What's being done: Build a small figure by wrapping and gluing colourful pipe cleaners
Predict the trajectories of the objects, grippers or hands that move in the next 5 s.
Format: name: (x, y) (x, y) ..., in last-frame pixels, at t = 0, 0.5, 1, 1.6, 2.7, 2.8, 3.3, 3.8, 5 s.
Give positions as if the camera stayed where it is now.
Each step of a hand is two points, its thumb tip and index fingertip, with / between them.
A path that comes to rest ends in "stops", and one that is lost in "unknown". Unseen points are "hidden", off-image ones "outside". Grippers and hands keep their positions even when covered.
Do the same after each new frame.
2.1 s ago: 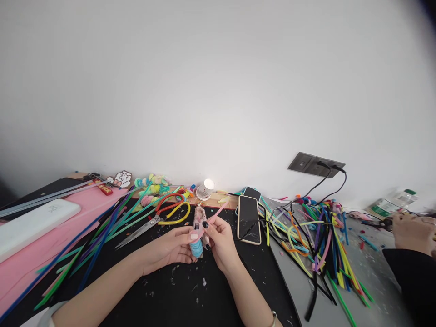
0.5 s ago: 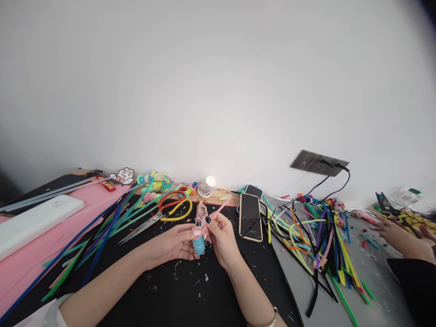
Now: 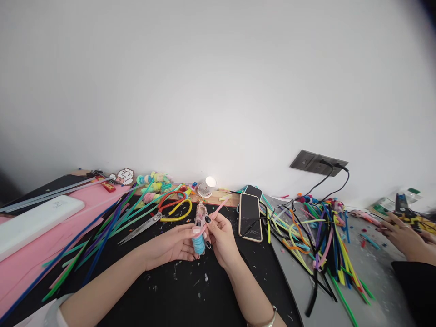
blue and pink pipe cleaner figure: (198, 240) (199, 237) (198, 238) (197, 238) (197, 241) (197, 240) (197, 242) (197, 244) (196, 227)
left hand: (201, 228)/(204, 236) (197, 222)/(206, 237) (201, 224)/(206, 235) (202, 225)/(205, 237) (204, 227)/(203, 238) (204, 227)/(203, 239) (204, 227)/(204, 240) (204, 231)/(204, 242) (201, 228)/(204, 224)

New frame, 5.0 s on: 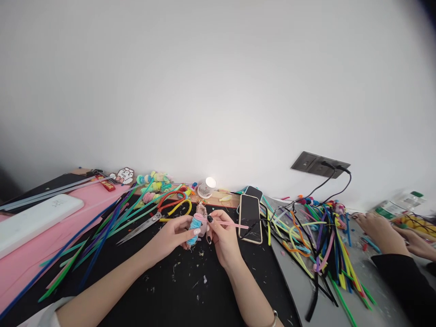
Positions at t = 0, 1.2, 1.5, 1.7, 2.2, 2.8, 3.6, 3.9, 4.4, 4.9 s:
blue and pink pipe cleaner figure: (196, 228) (190, 226) (189, 226) (188, 223) (185, 222) (182, 216) (179, 216) stops
left hand: (201, 229)/(203, 226) (191, 217)/(201, 214) (192, 217)/(198, 218) (192, 217)/(196, 223) (190, 212)/(193, 217) (185, 209)/(183, 216) (183, 207)/(182, 214) (183, 207)/(184, 212) (182, 205)/(185, 210) (180, 205)/(184, 208)
right hand: (209, 217)/(212, 219) (205, 220)/(203, 230) (205, 222)/(202, 233) (204, 227)/(201, 239) (204, 234)/(199, 230) (213, 228)/(212, 214) (202, 225)/(198, 213) stops

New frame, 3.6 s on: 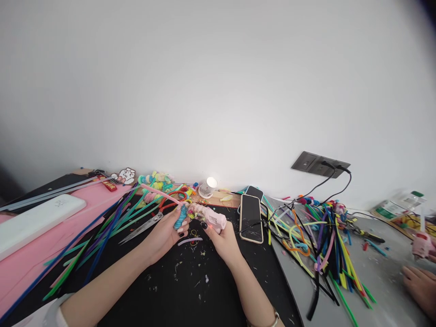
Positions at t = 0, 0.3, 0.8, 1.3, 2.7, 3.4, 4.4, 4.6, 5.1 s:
blue and pink pipe cleaner figure: (181, 215) (182, 216) (180, 214) (180, 214) (190, 219) (191, 226) (191, 222) (190, 222) (190, 229)
pink hot glue gun: (210, 216) (210, 216) (210, 216) (210, 216) (204, 223) stops
left hand: (185, 206)/(184, 214) (185, 206)/(186, 212) (184, 205)/(186, 210) (182, 205)/(186, 207) (195, 219)/(193, 225) (194, 217)/(198, 218) (193, 221)/(190, 230) (194, 221)/(188, 231) (195, 220)/(200, 222)
right hand: (204, 224)/(200, 213) (203, 225)/(198, 215) (204, 224)/(200, 212) (204, 223)/(200, 212) (200, 234)/(208, 235) (214, 219)/(213, 232) (208, 218)/(204, 227) stops

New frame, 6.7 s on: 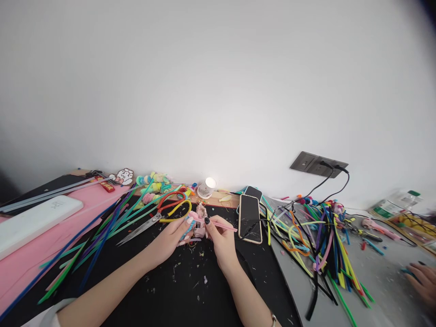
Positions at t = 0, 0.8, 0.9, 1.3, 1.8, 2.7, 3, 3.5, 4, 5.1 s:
blue and pink pipe cleaner figure: (189, 226) (182, 215) (180, 219) (181, 215) stops
pink hot glue gun: (201, 224) (201, 224) (201, 224) (203, 223) (214, 211) (206, 217) (209, 217) stops
left hand: (195, 218)/(196, 229) (189, 211)/(189, 220) (185, 208)/(188, 217) (183, 206)/(190, 215) (182, 204)/(182, 212) (184, 204)/(183, 213) (183, 204)/(184, 213) (181, 204)/(181, 214) (183, 205)/(180, 216) (182, 206)/(175, 220)
right hand: (207, 219)/(206, 229) (208, 232)/(201, 218) (213, 232)/(208, 215) (212, 234)/(210, 217) (210, 221)/(207, 216) (203, 226)/(200, 223) (204, 226)/(201, 221) (205, 226)/(202, 225) (205, 225)/(205, 228) (206, 226)/(205, 227)

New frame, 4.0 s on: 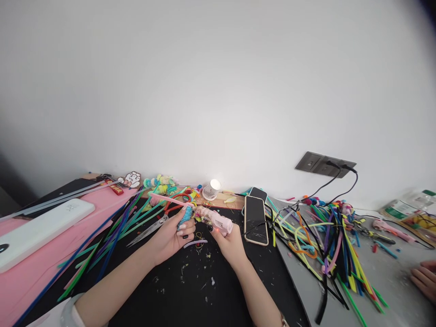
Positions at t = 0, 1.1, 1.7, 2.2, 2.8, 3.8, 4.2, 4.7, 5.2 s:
blue and pink pipe cleaner figure: (186, 215) (186, 216) (186, 222) (194, 221) (194, 227) (194, 228) (196, 229) (195, 229) (195, 221)
pink hot glue gun: (215, 219) (217, 221) (209, 226) stops
left hand: (190, 208)/(187, 218) (189, 209)/(183, 223) (190, 208)/(194, 215) (197, 220)/(194, 227) (197, 216)/(200, 222) (198, 217)/(199, 227) (199, 216)/(201, 230) (199, 218)/(205, 227) (199, 222)/(196, 231)
right hand: (212, 227)/(211, 230) (213, 228)/(211, 229) (216, 235)/(217, 215) (217, 230)/(220, 243) (216, 220)/(216, 232) (215, 220)/(212, 231) (214, 221)/(212, 233) (215, 220)/(213, 233) (209, 237)/(208, 248)

